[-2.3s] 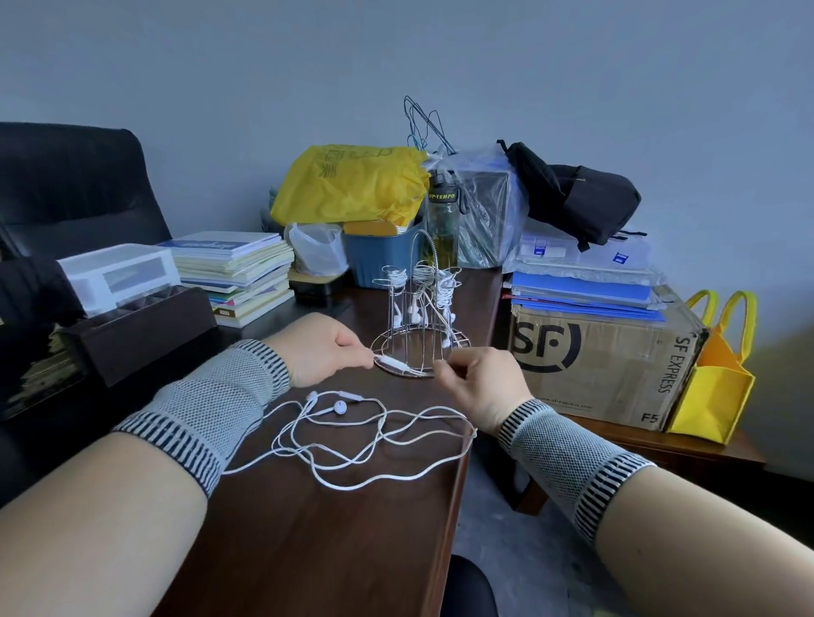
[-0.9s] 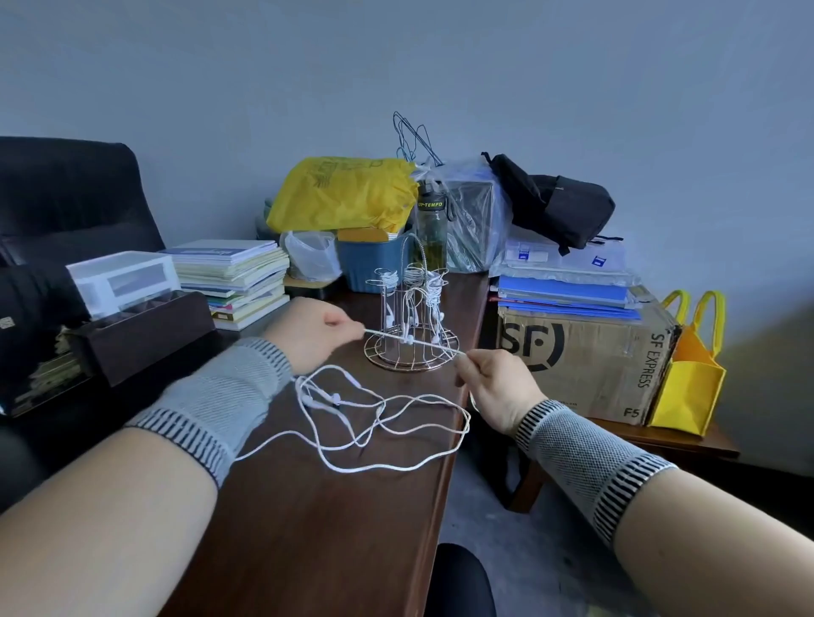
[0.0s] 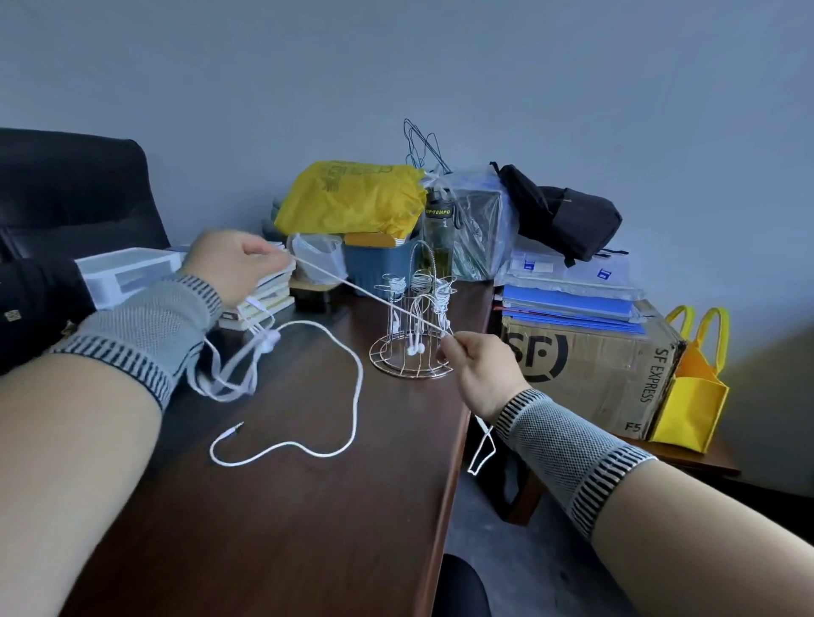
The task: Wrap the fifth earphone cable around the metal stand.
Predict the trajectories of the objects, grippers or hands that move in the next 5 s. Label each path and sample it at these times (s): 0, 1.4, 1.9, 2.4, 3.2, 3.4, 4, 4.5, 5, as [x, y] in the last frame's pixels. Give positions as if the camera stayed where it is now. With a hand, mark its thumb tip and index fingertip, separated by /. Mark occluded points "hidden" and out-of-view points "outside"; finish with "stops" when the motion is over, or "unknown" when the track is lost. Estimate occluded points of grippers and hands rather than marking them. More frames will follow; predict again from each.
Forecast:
white wired earphones: [407, 313] [417, 315] [420, 313] [457, 347] [435, 319] [431, 317] [420, 324] [419, 339] [420, 343]
white wired earphones: [267, 371] [309, 360] stops
left hand: [295, 254]/[290, 259] [299, 271]/[295, 278] [399, 300]/[395, 307] [400, 317]/[389, 332] [412, 310]/[412, 306] [414, 310]/[418, 303] [416, 314]/[419, 322] [410, 309]/[432, 314] [426, 325]/[427, 324]
right hand: [443, 334]/[439, 360] [475, 338]/[474, 369] [420, 321]/[400, 309] [471, 334]/[487, 352] [446, 330]/[441, 339] [440, 327]/[435, 339] [425, 324]/[421, 341] [416, 357]/[417, 373] [434, 348]/[424, 361]

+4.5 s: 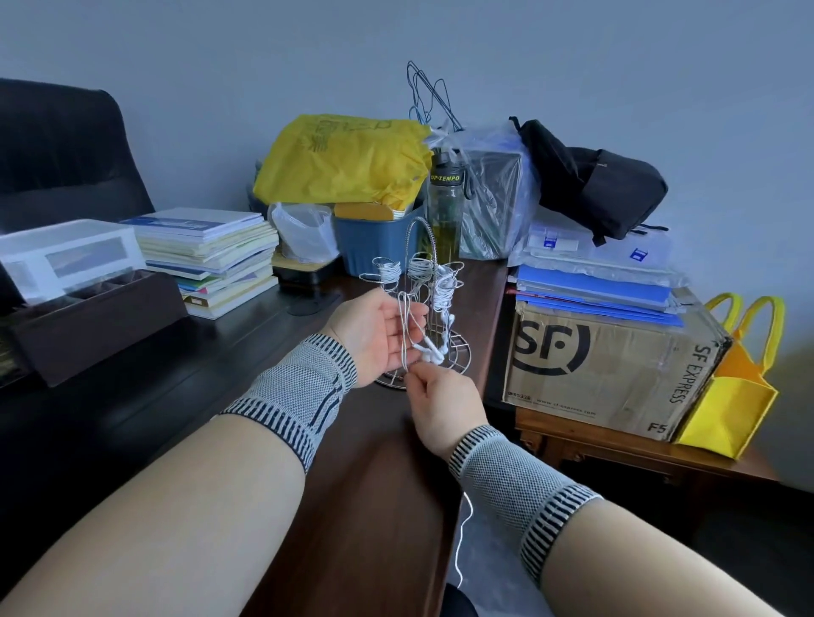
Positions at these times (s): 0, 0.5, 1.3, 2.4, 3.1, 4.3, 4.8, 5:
white wired earphones: [412, 346] [415, 349] [415, 336] [412, 325] [417, 327] [433, 332] [444, 323] [429, 319]
metal wire stand with wound earphones: [418, 305] [418, 305] [418, 305] [418, 305] [411, 319] [410, 332] stops
left hand: [403, 307]/[430, 315] [422, 327]/[423, 327] [419, 337]/[423, 349] [401, 324]/[405, 328] [417, 327]/[419, 328] [421, 333]/[418, 319] [423, 331]/[434, 338] [424, 330]/[436, 345]
right hand: [409, 368]/[409, 389] [432, 356]/[420, 371] [429, 351]/[421, 370] [430, 323]/[421, 339] [440, 330]/[435, 349] [448, 332]/[439, 344] [479, 308]/[486, 329] [439, 278]/[450, 299]

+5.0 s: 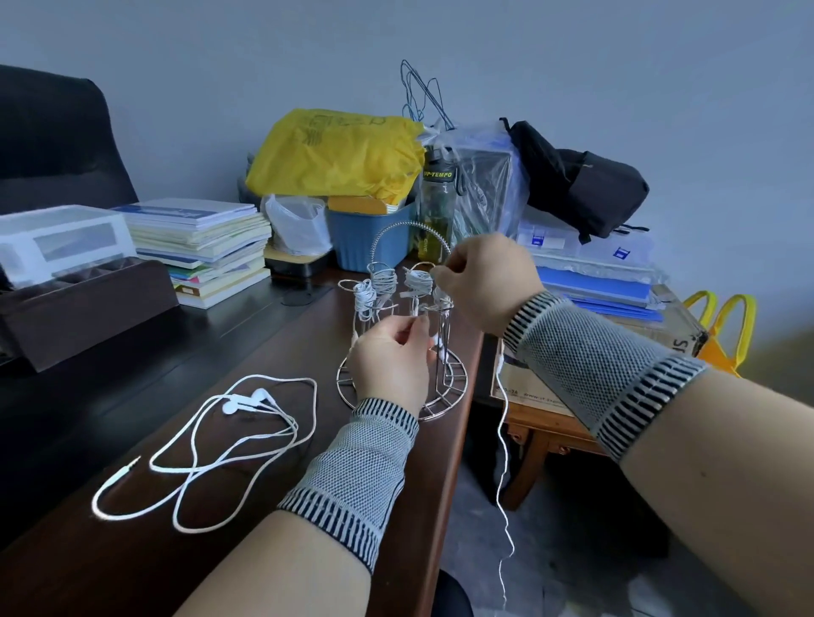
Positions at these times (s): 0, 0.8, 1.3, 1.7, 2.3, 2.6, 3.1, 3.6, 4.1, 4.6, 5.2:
white wired earphones: [426, 303] [436, 314] [434, 309] [438, 344] [442, 317] [444, 318] [443, 313] [429, 321] [437, 318] [443, 318] [444, 316]
left hand: [421, 314]/[433, 328] [418, 320]/[424, 320] [429, 312]/[439, 332] [422, 346]/[437, 360] [430, 319]/[441, 327] [433, 316]/[439, 326] [430, 316]/[439, 334] [425, 322]/[436, 340] [428, 327]/[444, 332] [431, 319]/[436, 325] [445, 323]/[446, 343]
right hand: [437, 263]/[448, 282] [467, 324]/[471, 346] [454, 282]/[461, 298] [422, 300]/[430, 302] [459, 334]/[462, 342] [469, 339]/[506, 368] [481, 298]/[486, 303] [425, 290]/[418, 297] [447, 343]/[438, 343] [454, 348]/[449, 352] [462, 341]/[462, 349]

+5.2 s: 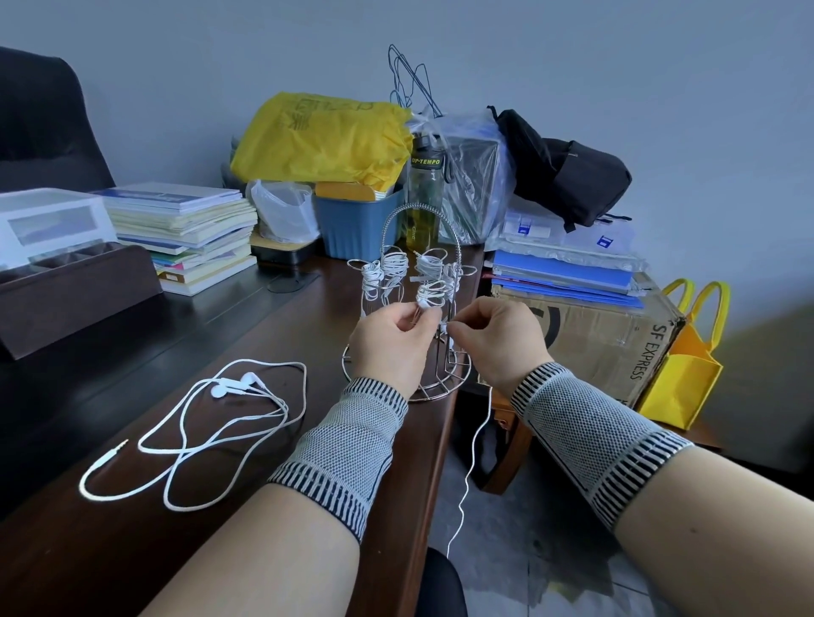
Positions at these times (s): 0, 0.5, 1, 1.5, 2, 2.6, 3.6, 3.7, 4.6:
left hand: [434, 305]/[434, 325] [408, 309]/[426, 338] [422, 306]/[435, 315] [409, 314]/[431, 325] [434, 308]/[443, 330] [437, 308]/[436, 337] [432, 307]/[431, 347] [432, 307]/[426, 350] [437, 308]/[436, 319]
right hand: [450, 323]/[450, 330] [425, 326]/[431, 338] [427, 301]/[432, 319] [427, 312]/[431, 328] [447, 312]/[443, 321] [447, 318]/[446, 328] [434, 258]/[458, 272] [418, 260]/[441, 271] [468, 313]/[457, 318]

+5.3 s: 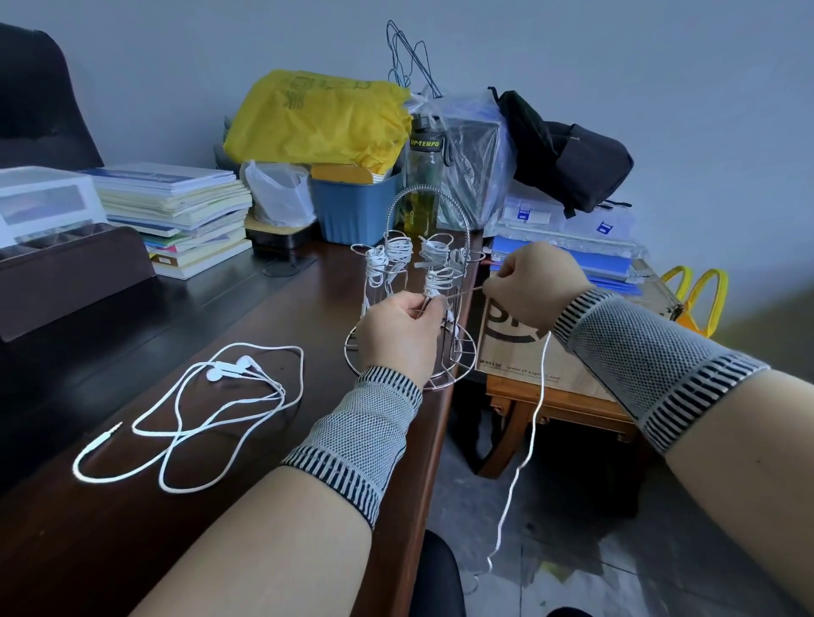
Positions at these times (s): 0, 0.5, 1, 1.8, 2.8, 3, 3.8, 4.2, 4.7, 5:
white wired earphones: [440, 284] [438, 295] [463, 439] [433, 286] [435, 290] [433, 287] [415, 288] [415, 290] [410, 296] [407, 292]
metal wire stand with wound earphones: [415, 286] [415, 286] [415, 286] [415, 286] [415, 286] [415, 286] [407, 293] [403, 291] [397, 295] [405, 296]
left hand: [439, 291]/[442, 311] [438, 291]/[441, 314] [426, 302]/[428, 318] [424, 287]/[432, 310] [446, 331]/[443, 343] [438, 299]/[442, 313] [391, 248]/[376, 284] [391, 287]/[375, 318] [382, 341]/[382, 372] [407, 343]/[397, 356]

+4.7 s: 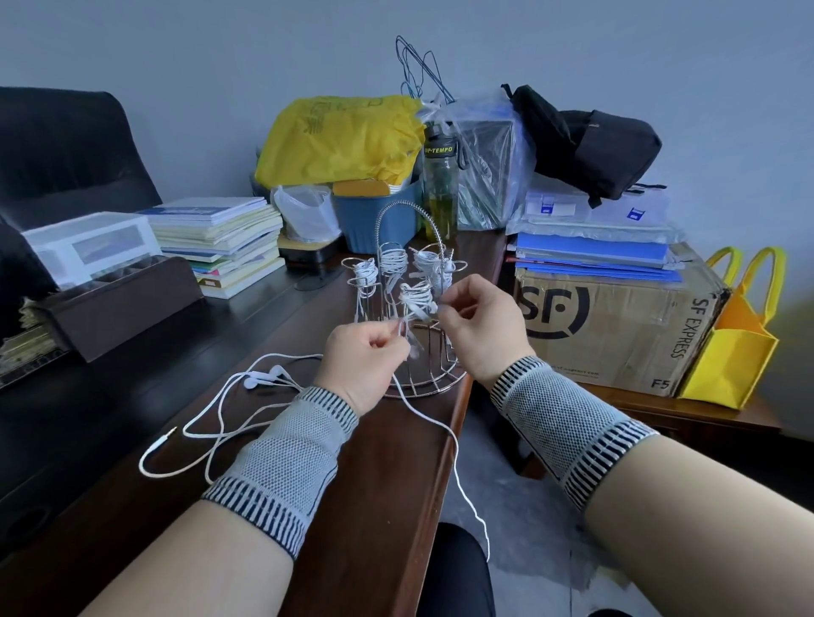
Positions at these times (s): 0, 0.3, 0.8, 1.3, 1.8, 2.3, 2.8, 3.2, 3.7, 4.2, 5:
left hand: [393, 346]/[392, 375] [415, 347]/[404, 360] [387, 313]/[385, 314] [397, 332]/[398, 351] [379, 323]/[383, 345] [347, 317]/[346, 346] [411, 323]/[411, 343] [402, 288]/[401, 307] [384, 273]/[383, 304] [372, 319]/[386, 321] [409, 311]/[400, 334]
right hand: [441, 306]/[443, 307] [415, 344]/[398, 323] [428, 323]/[432, 323] [429, 318]/[429, 297] [411, 299]/[424, 274] [414, 301]/[425, 279] [421, 322]/[413, 304] [441, 306]/[437, 323] [456, 285]/[451, 325] [449, 286]/[454, 299] [413, 314]/[412, 313]

